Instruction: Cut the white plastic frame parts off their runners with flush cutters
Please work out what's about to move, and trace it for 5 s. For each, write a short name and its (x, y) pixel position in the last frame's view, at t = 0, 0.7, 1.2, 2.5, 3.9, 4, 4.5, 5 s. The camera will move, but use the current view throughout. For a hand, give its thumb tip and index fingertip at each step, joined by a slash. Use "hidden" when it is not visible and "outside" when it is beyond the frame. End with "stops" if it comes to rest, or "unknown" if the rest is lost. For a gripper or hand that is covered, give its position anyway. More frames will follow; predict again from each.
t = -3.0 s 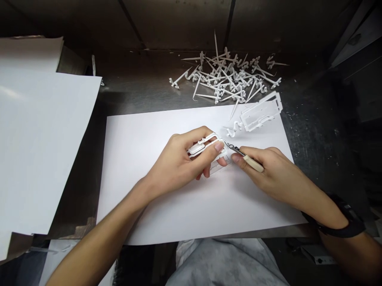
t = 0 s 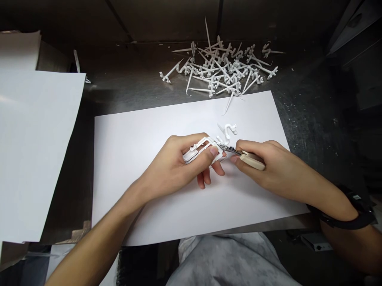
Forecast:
flush cutters with cream handles: (244, 156) (243, 153) (259, 133) (251, 126) (250, 131) (249, 130) (248, 129) (246, 129)
white plastic frame part: (203, 151) (203, 148) (187, 132) (196, 133) (164, 144) (160, 140) (194, 153) (201, 158)
white plastic runner with spike: (228, 131) (234, 121) hidden (265, 101) stops
left hand: (228, 153)/(223, 166) (223, 145)/(221, 159) (178, 107)/(205, 122) (176, 98)/(212, 104) (149, 89)/(201, 118) (149, 83)/(197, 114) (209, 167)/(203, 145) (209, 171)/(204, 151)
right hand: (238, 162)/(251, 169) (237, 156)/(250, 165) (262, 139)/(265, 142) (244, 131)/(253, 138) (243, 137)/(249, 140) (242, 136)/(249, 140) (243, 135)/(250, 138) (243, 134)/(248, 137)

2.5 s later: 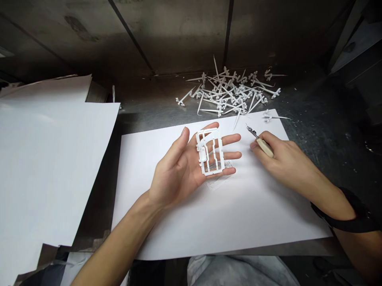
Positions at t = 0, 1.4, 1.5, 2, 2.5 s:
white plastic frame part: (210, 151) (183, 161) (180, 157) (206, 167) (213, 172)
left hand: (194, 124)/(223, 125) (174, 117)/(214, 138) (174, 114)/(211, 135) (220, 181)/(214, 159) (220, 185)/(215, 165)

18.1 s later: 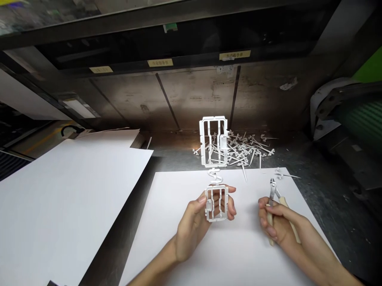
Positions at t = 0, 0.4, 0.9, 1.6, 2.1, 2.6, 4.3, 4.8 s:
flush cutters with cream handles: (278, 207) (277, 207) (276, 206) (271, 205) (270, 206) (269, 206) (271, 218) (266, 223)
pair of white plastic frames on a runner: (215, 175) (219, 179) (227, 176) (218, 175) (211, 171) (212, 171) (215, 175) (235, 188)
left hand: (205, 191)/(234, 191) (206, 187)/(237, 196) (229, 201)/(229, 197) (204, 178)/(236, 186) (199, 177)/(230, 178) (200, 177)/(231, 179) (204, 183)/(225, 193) (243, 211)/(240, 210)
right hand: (267, 202)/(261, 208) (268, 206)/(253, 201) (263, 207)/(251, 202) (257, 212)/(251, 211) (257, 213)/(253, 216) (256, 214)/(250, 215) (253, 216)/(255, 224) (257, 225)/(256, 225)

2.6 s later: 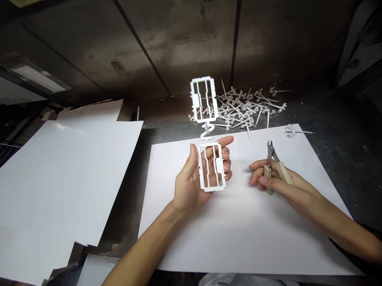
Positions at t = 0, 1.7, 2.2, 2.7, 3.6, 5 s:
flush cutters with cream handles: (274, 164) (275, 176) (269, 181) (269, 183) (272, 188) (274, 196)
pair of white plastic frames on a runner: (208, 133) (212, 136) (236, 150) (250, 158) (255, 165) (255, 171)
left hand: (195, 142)/(231, 139) (199, 145)/(225, 155) (246, 172)/(242, 172) (245, 174)/(248, 182) (246, 183)/(247, 191) (246, 188)/(247, 195)
right hand: (260, 174)/(253, 176) (256, 175)/(258, 183) (260, 183)/(259, 183) (263, 186)/(261, 187) (261, 192)/(268, 199) (258, 200)/(277, 211)

